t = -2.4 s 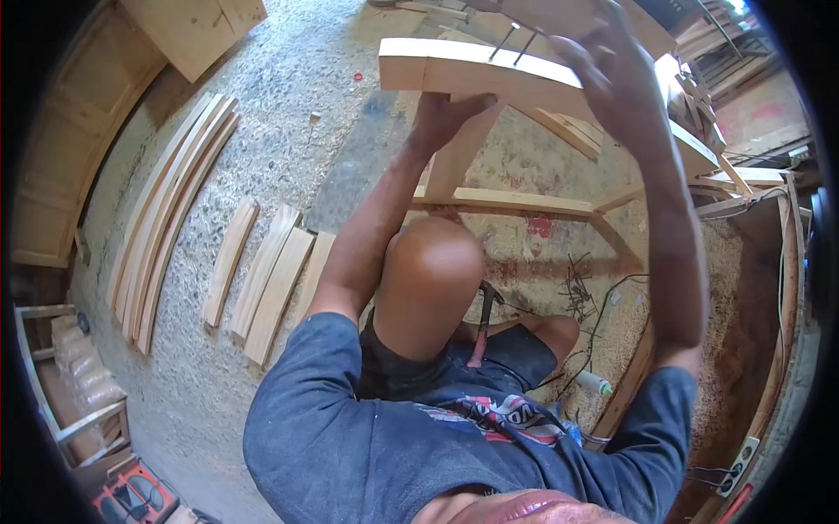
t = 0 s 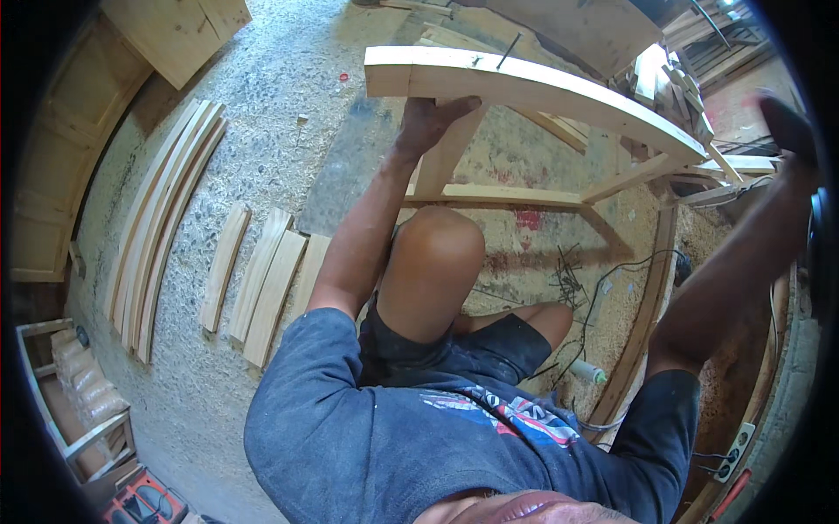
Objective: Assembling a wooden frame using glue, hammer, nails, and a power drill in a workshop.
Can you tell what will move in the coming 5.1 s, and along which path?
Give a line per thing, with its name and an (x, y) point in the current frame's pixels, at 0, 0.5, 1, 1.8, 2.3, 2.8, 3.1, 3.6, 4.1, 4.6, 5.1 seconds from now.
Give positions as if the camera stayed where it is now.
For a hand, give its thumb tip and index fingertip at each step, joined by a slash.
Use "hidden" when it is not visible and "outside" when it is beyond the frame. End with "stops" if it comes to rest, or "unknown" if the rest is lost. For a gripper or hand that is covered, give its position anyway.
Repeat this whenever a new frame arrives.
wooden frame with curved rail: (537, 89) (564, 98) (566, 101) (566, 101) (571, 98) (570, 118) (581, 112) (571, 110) (553, 107) (569, 114) (577, 105)
claw hammer with red grip: (787, 124) (744, 137) (545, 106) (575, 219) (587, 140) (598, 109) hidden (777, 170) (649, 145) (589, 117) (577, 274)
left hand: (501, 115)/(497, 91) (504, 108)/(496, 83) (498, 114)/(493, 92) (511, 112)/(495, 76) (505, 112)/(490, 82) (506, 126)/(490, 93) (517, 123)/(501, 90) (516, 123)/(500, 90) (512, 126)/(495, 93) (510, 125)/(497, 94) (509, 108)/(500, 84)
right hand: (765, 154)/(744, 144) (665, 132)/(666, 109) (608, 146)/(616, 118) (593, 237)/(590, 206) (605, 167)/(598, 144) (639, 149)/(646, 127) (675, 149)/(682, 127) (631, 152)/(636, 134) (649, 179)/(649, 143) (631, 174)/(631, 133) (578, 296)/(587, 266)

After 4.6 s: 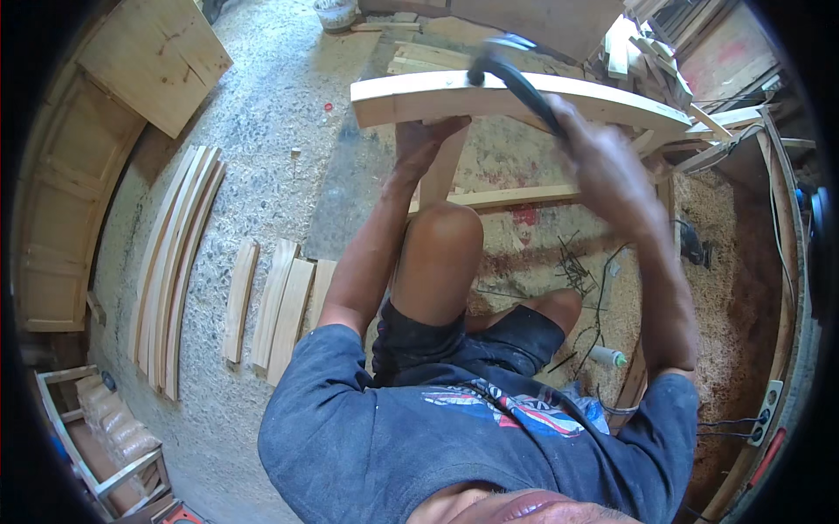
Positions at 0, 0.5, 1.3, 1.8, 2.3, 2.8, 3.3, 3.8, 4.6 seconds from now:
wooden frame with curved rail: (524, 101) (531, 90) (556, 110) (390, 34) (423, 33) (436, 41) (513, 76) (513, 76) (489, 74)
claw hammer with red grip: (531, 98) (562, 252) (274, 108) (511, 290) (508, 311) (508, 311) (508, 311) (508, 311) (554, 220)
long steel nail: hidden hidden hidden hidden hidden hidden (583, 254) (543, 204) (387, 62)
left hand: (468, 124)/(450, 98) (463, 108)/(450, 87) (483, 104)/(469, 81) (329, 91)/(325, 69) (258, 91)/(254, 80) (275, 90)/(266, 80) (466, 91)/(466, 77) (509, 186)/(520, 182) (370, 68)/(363, 65)
right hand: (590, 143)/(581, 104) (570, 273)/(572, 242) (413, 84)/(334, 48) (500, 286)/(505, 285) (577, 285)/(578, 282) (562, 269)/(561, 267) (585, 243)/(578, 245) (549, 211)/(539, 204) (559, 238)/(561, 219)

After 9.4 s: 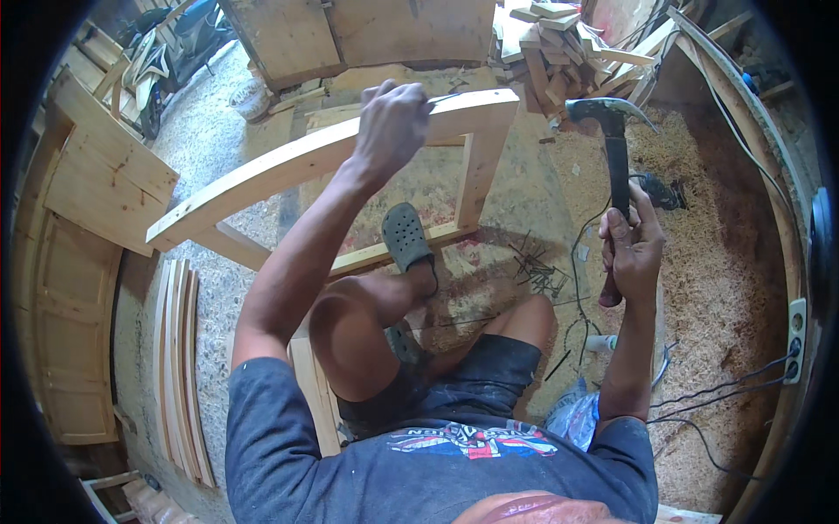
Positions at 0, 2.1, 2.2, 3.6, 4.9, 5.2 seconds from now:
wooden frame with curved rail: (328, 151) (328, 151) (328, 151) (352, 66) (370, 127) (370, 127)
claw hammer with red grip: (617, 190) hidden (577, 86) (456, 346) (456, 346) (446, 334)
long steel nail: (443, 98) (486, 96) (477, 98) hidden (312, 96) (402, 79)
left hand: (422, 103)/(418, 105) (477, 101)/(464, 103) (467, 100)/(457, 102) (241, 6)/(229, 36) (301, 108)/(306, 105) (386, 89)/(383, 80)

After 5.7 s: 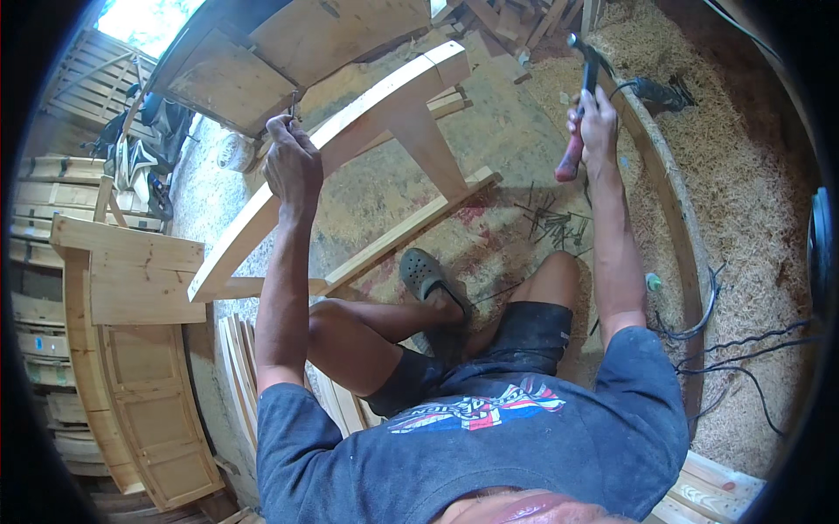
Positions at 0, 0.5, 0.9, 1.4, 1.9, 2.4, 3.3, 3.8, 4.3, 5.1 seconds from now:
claw hammer with red grip: (586, 102) (541, 107) (551, 120) (566, 156) (519, 190) (569, 117) (364, 110) outside outside (538, 64)
long steel nail: (292, 107) (287, 113) (293, 103) (295, 104) (278, 107) (360, 101) (368, 99) (359, 107) (365, 101) (374, 97)
left hand: (292, 124)/(286, 124) (289, 128)/(283, 127) (291, 121)/(284, 121) (302, 120)/(293, 120) (287, 125)/(279, 124) (349, 112)/(345, 109) (358, 113)/(357, 112) (360, 113)/(357, 111) (353, 115)/(350, 114) (365, 107)/(358, 108)
right hand: (574, 95)/(568, 97) (528, 94)/(519, 80) (541, 102)/(538, 84) (558, 151)/(560, 149) (516, 187)/(513, 179) (573, 121)/(572, 91) (426, 62)/(402, 32) outside/(522, 0) unknown

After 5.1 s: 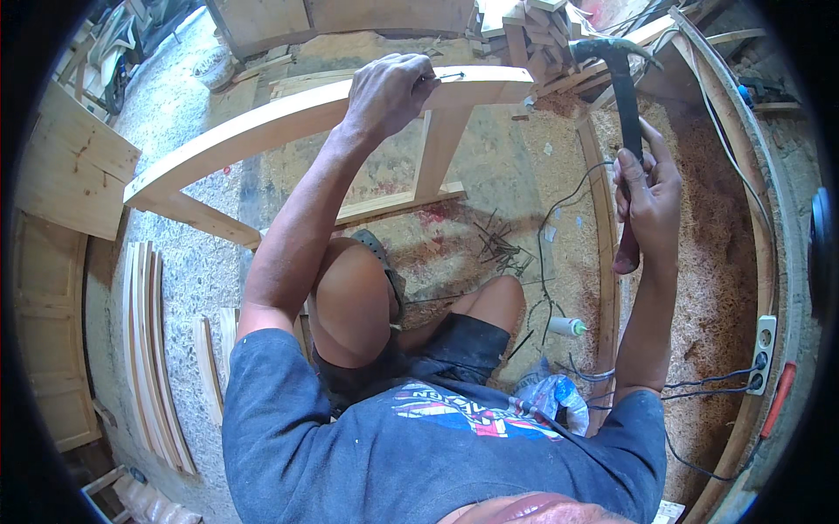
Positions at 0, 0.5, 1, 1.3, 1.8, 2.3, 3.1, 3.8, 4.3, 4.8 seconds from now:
wooden frame with curved rail: (321, 107) (321, 107) (321, 107) (321, 107) (324, 100) (316, 108) (342, 99) (278, 149) stops
claw hammer with red grip: (631, 144) (756, 96) (743, 78) (597, 151) (557, 300) (564, 162) (578, 147) (378, 127) (291, 133) (267, 138)
long steel nail: (448, 76) (469, 71) (454, 72) (452, 75) hidden hidden hidden (190, 195) stops
left hand: (436, 79)/(425, 76) (443, 78)/(429, 76) (442, 73)/(432, 72) (433, 73)/(425, 71) (292, 103)/(280, 86) (322, 130)/(282, 119) (365, 75)/(359, 59) (184, 207)/(181, 204) stops
right hand: (623, 150)/(628, 117) (649, 97)/(646, 85) (729, 85)/(714, 83) (588, 165)/(590, 137) (559, 291)/(558, 281) (562, 155)/(555, 144) (574, 148)/(575, 121) (383, 153)/(374, 105) (300, 156)/(284, 109) (330, 104)/(322, 74)

